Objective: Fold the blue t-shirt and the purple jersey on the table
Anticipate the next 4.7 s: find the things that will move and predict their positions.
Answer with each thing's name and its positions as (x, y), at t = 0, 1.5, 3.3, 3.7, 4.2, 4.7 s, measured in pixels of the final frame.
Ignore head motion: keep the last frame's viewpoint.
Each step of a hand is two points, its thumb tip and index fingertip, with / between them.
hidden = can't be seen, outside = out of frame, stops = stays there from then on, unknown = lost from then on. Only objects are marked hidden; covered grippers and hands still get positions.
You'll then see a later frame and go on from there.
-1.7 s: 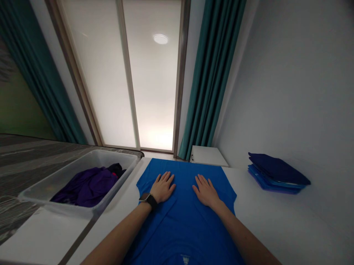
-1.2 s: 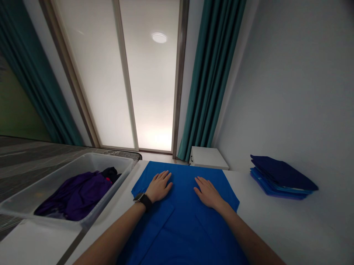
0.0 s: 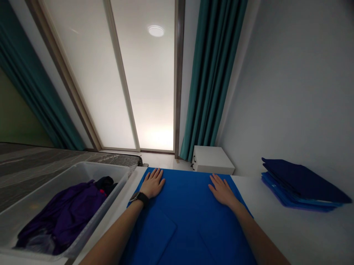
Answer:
left hand: (164, 179)/(163, 171) (159, 161)/(159, 163) (153, 165)/(152, 166) (153, 164)/(154, 164) (169, 189)/(173, 189) (169, 191)/(172, 191)
right hand: (210, 185)/(211, 177) (191, 198)/(187, 189) (191, 198)/(187, 189) (191, 198)/(187, 189) (192, 198)/(187, 189) (201, 187)/(197, 181)

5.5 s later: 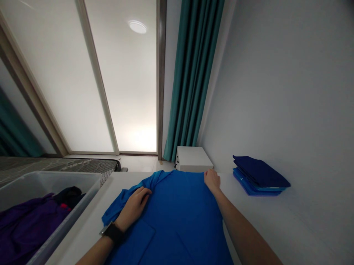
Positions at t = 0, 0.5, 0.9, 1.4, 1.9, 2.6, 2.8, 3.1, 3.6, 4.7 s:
blue t-shirt: (169, 221) (169, 224) (170, 223) (168, 222) (168, 219) (169, 210) (169, 211) (168, 214) (167, 218) (169, 216)
left hand: (149, 195)/(152, 196) (148, 195)/(152, 196) (149, 195)/(152, 196) (148, 195)/(152, 193) (127, 168)/(131, 167) (124, 147)/(124, 145) (124, 150)/(123, 149) (124, 164)/(123, 162) (124, 179)/(121, 182) (126, 151)/(127, 152)
right hand: (207, 172)/(206, 174) (195, 197)/(192, 198) (201, 182)/(197, 182) (198, 176)/(199, 176) (210, 173)/(209, 172) (208, 151)/(208, 148) (209, 154)/(208, 151) (210, 166)/(209, 165) (211, 181)/(212, 183) (212, 158)/(210, 157)

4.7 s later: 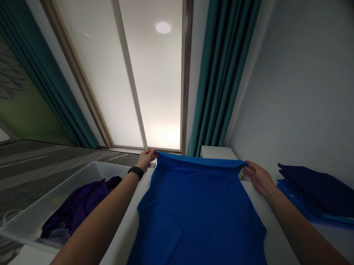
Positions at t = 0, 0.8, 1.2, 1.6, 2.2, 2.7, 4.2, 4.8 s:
left hand: (156, 149)/(157, 150) (147, 185)/(154, 177) (149, 194)/(155, 183) (148, 182)/(154, 174) (153, 164)/(154, 166) (153, 154)/(151, 155) (149, 182)/(149, 179) (148, 182)/(149, 183)
right hand: (248, 164)/(246, 162) (234, 188)/(230, 183) (232, 189)/(228, 184) (232, 189)/(228, 184) (245, 175)/(241, 174) (250, 162)/(249, 163) (250, 197)/(247, 191) (251, 196)/(248, 191)

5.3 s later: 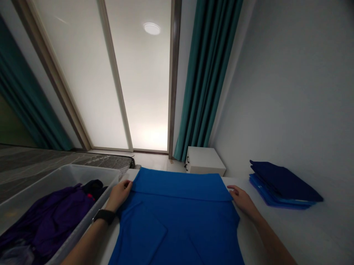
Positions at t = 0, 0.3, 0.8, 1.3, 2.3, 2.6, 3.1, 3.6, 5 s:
left hand: (132, 182)/(132, 185) (134, 184)/(132, 186) (135, 169)/(135, 174) (133, 181)/(132, 182) (130, 183)/(130, 183) (132, 183)/(132, 183) (130, 185)/(131, 184) (134, 177)/(137, 176) (146, 167)/(147, 164)
right hand: (229, 190)/(226, 187) (227, 192)/(224, 188) (227, 176)/(223, 172) (227, 189)/(223, 183) (229, 193)/(225, 189) (228, 193)/(224, 190) (229, 193)/(226, 190) (173, 187)/(171, 179) (163, 183)/(164, 176)

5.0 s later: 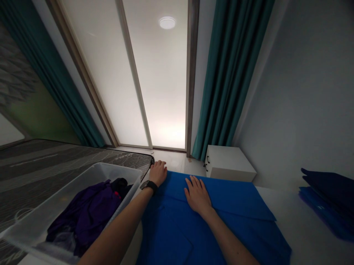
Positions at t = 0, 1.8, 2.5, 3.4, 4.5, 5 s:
blue t-shirt: (206, 227) (204, 226) (203, 225) (205, 229) (209, 247) outside
left hand: (167, 168)/(167, 165) (165, 168)/(166, 166) (163, 165)/(162, 166) (160, 167)/(160, 166) (154, 168)/(153, 169) (142, 202)/(141, 200)
right hand: (185, 187)/(186, 179) (241, 190)/(242, 182) (248, 182)/(246, 182) (258, 177)/(254, 175) (283, 189)/(276, 186) (315, 234)/(303, 231)

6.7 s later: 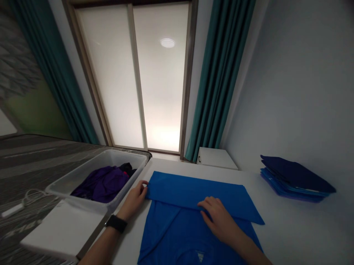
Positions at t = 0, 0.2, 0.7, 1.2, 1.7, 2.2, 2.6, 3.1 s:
blue t-shirt: (199, 219) (199, 221) (195, 219) (198, 216) (197, 213) (198, 212) (199, 214) (201, 215)
left hand: (148, 187)/(149, 185) (147, 187)/(149, 185) (148, 184)/(149, 183) (150, 177)/(153, 173) (153, 173)/(157, 171) (153, 170)/(155, 174) (152, 170)/(152, 176) (152, 171)/(152, 178)
right hand: (204, 210)/(198, 208) (171, 203)/(167, 202) (151, 194)/(151, 189) (166, 162)/(167, 163) (161, 172)/(160, 172) (151, 197)/(150, 197) (151, 198)/(150, 199) (153, 195)/(152, 196)

